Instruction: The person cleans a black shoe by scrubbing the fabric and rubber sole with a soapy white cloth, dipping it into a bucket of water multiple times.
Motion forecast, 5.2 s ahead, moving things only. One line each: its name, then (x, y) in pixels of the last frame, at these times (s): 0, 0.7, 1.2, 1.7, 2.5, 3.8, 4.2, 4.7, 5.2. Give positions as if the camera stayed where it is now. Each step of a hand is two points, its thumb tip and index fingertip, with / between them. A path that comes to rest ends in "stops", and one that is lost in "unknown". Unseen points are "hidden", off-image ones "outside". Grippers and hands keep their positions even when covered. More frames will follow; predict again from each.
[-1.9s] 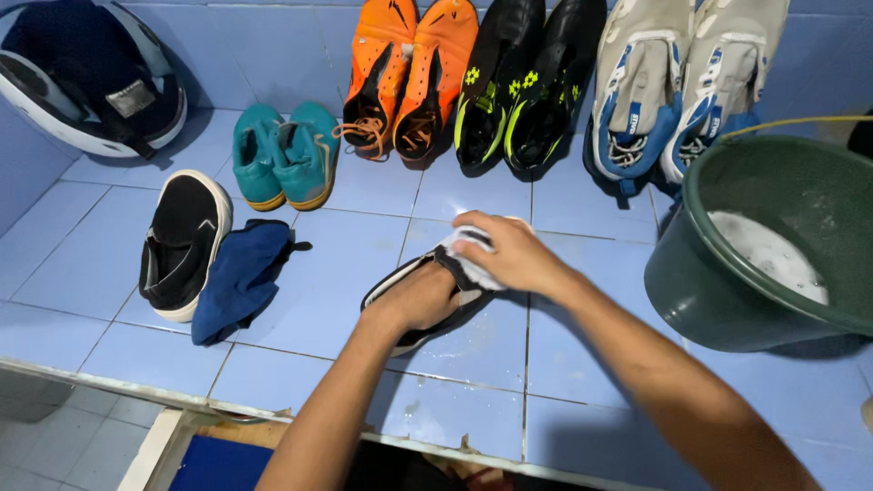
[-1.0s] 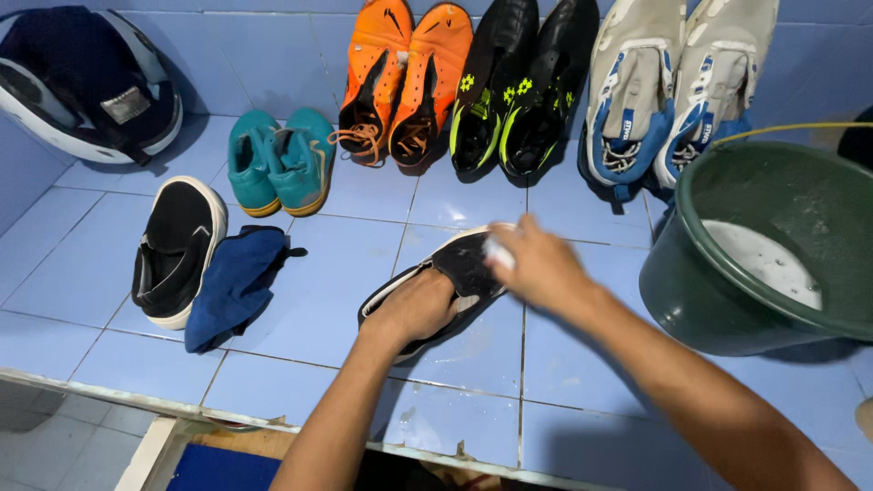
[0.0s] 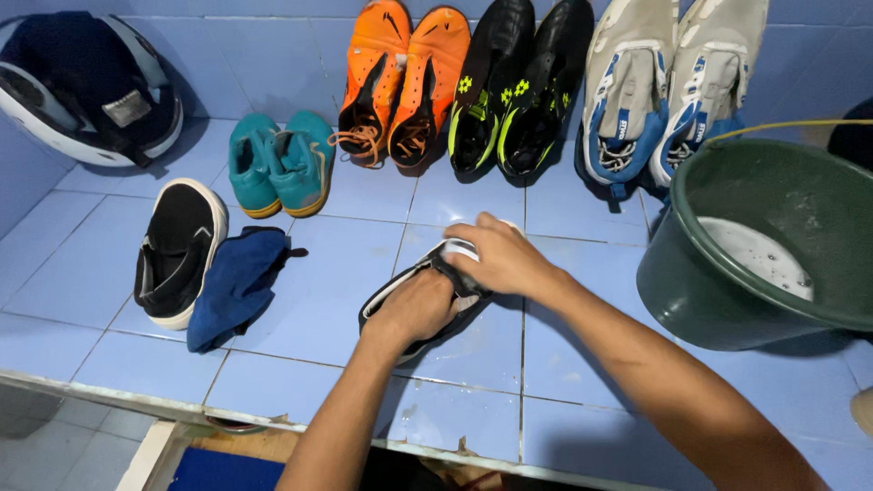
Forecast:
soapy white scrub brush: (461, 251) (454, 237) (433, 248) (491, 230) (493, 279) (508, 252) (488, 247) (464, 250) (445, 258)
right hand: (451, 266)/(444, 243) (441, 260)/(431, 234) (418, 270)/(411, 246) (485, 250)/(479, 219) (481, 295)/(475, 264) (501, 271)/(497, 236) (481, 269)/(477, 233) (455, 265)/(452, 240) (431, 272)/(420, 242)

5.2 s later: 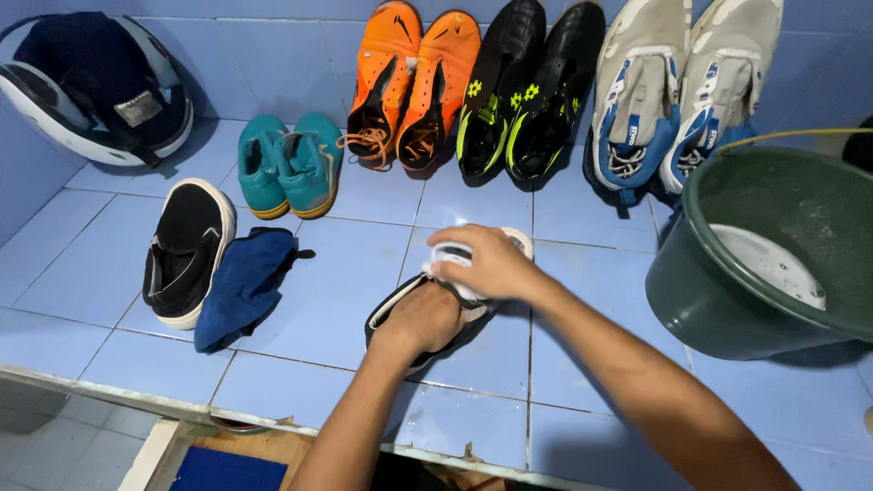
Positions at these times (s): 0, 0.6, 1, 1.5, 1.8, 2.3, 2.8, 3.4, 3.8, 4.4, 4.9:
soapy white scrub brush: (453, 262) (452, 263) (462, 265) (466, 253) (472, 252) (464, 272) (477, 255) (481, 262) (469, 276) (476, 271) (472, 267)
left hand: (463, 321)/(447, 325) (461, 322)/(448, 322) (464, 318)/(450, 320) (464, 315)/(451, 316) (461, 319)/(448, 318) (476, 313)/(460, 311) (467, 314)/(449, 316) (471, 315)/(454, 312) (469, 312)/(453, 313) stops
right hand: (439, 276)/(428, 246) (440, 279)/(430, 249) (448, 275)/(438, 248) (457, 276)/(451, 241) (463, 273)/(458, 240) (444, 286)/(436, 249) (467, 269)/(463, 237) (474, 280)/(465, 245) (463, 293)/(449, 257) (464, 289)/(457, 254) (462, 284)/(450, 249)

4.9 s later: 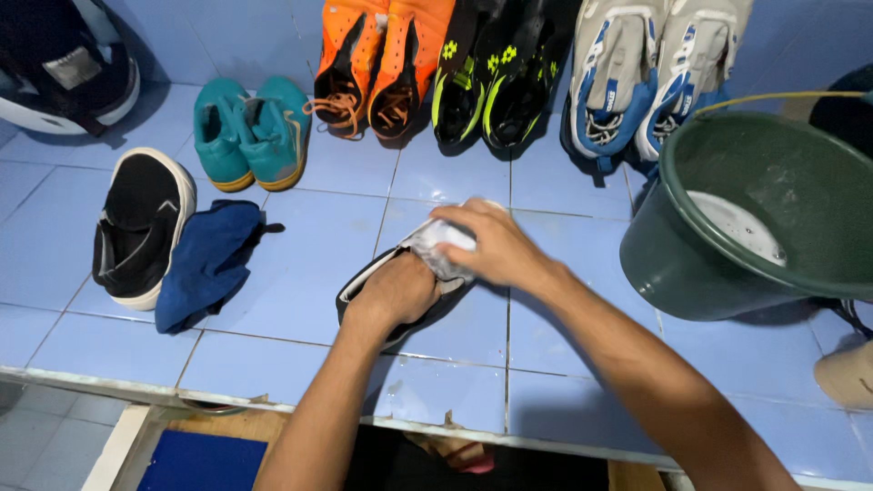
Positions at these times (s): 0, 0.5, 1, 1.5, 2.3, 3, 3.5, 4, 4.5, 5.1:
soapy white scrub brush: (452, 239) (453, 262) (498, 225) (479, 265) (462, 236) (444, 218) (482, 211) (507, 224) (492, 258) (488, 270)
right hand: (441, 256)/(429, 220) (437, 283)/(427, 242) (489, 253)/(483, 219) (469, 290)/(459, 251) (452, 259)/(446, 225) (435, 240)/(427, 210) (475, 228)/(472, 198) (500, 244)/(496, 209) (485, 280)/(474, 239) (481, 297)/(467, 253)

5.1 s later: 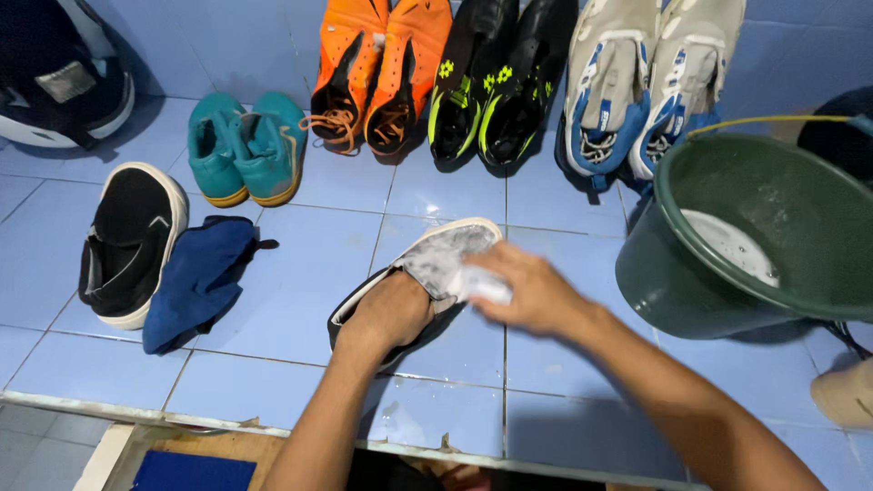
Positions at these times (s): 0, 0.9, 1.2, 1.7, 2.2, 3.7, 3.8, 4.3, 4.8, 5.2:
soapy white scrub brush: (483, 285) (477, 262) (474, 257) (450, 270) (458, 257) (427, 236) (415, 252) (451, 251) (475, 270) (488, 260)
right hand: (476, 312)/(462, 268) (468, 289)/(458, 250) (464, 277)/(456, 240) (435, 291)/(426, 254) (447, 276)/(442, 241) (416, 253)/(408, 223) (399, 276)/(387, 241) (438, 274)/(432, 239) (461, 296)/(456, 253) (480, 279)/(479, 243)

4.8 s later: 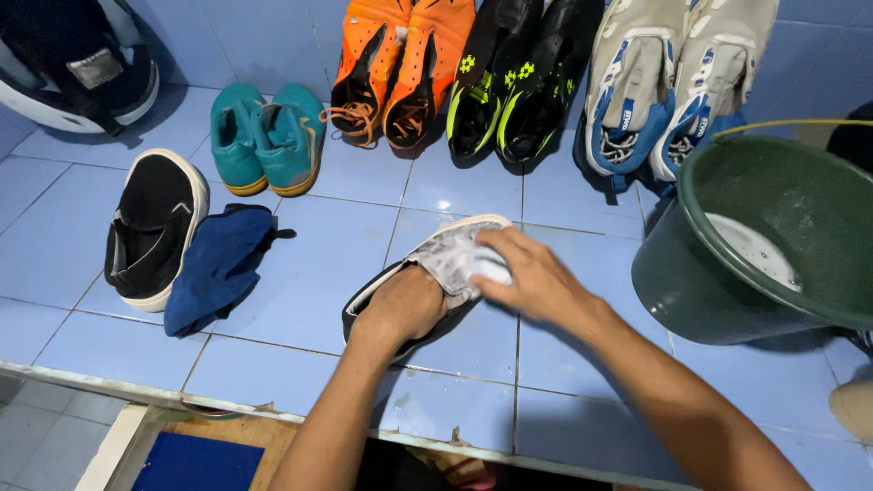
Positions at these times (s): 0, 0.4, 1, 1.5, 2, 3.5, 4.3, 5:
soapy white scrub brush: (491, 267) (504, 258) (510, 248) (495, 264) (471, 256) (450, 234) (488, 266) (513, 260)
right hand: (476, 292)/(473, 249) (495, 276)/(496, 241) (504, 276)/(506, 236) (485, 287)/(482, 247) (461, 285)/(457, 249) (437, 254)/(430, 222) (478, 290)/(468, 253) (500, 283)/(492, 245)

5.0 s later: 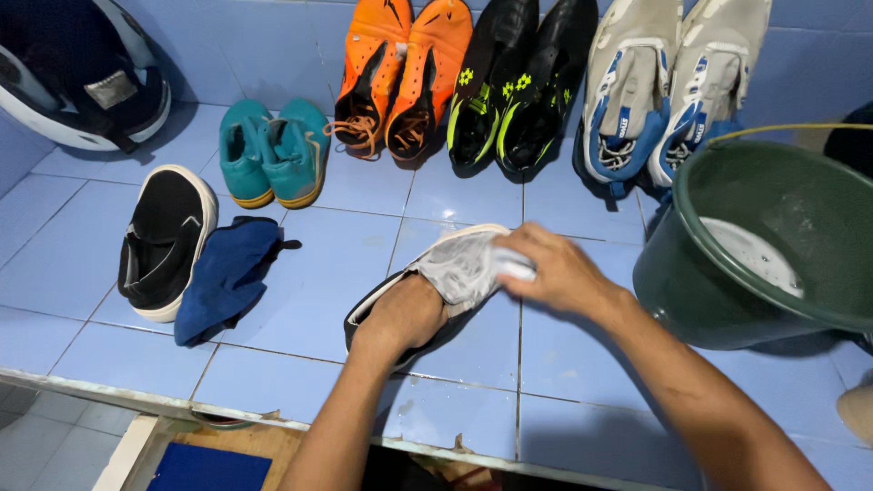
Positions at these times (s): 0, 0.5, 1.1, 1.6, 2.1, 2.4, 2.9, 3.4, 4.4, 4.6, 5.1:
soapy white scrub brush: (513, 266) (504, 281) (493, 285) (479, 260) (472, 247) (462, 244) (451, 264) (455, 251) (478, 301) (499, 285) (512, 279)
right hand: (501, 289)/(492, 251) (495, 304)/(484, 267) (484, 312)/(471, 270) (471, 281)/(462, 244) (463, 265)/(460, 231) (457, 264)/(452, 230) (437, 274)/(427, 242) (449, 272)/(441, 238) (463, 324)/(455, 285) (481, 309)/(477, 273) (504, 309)/(499, 276)

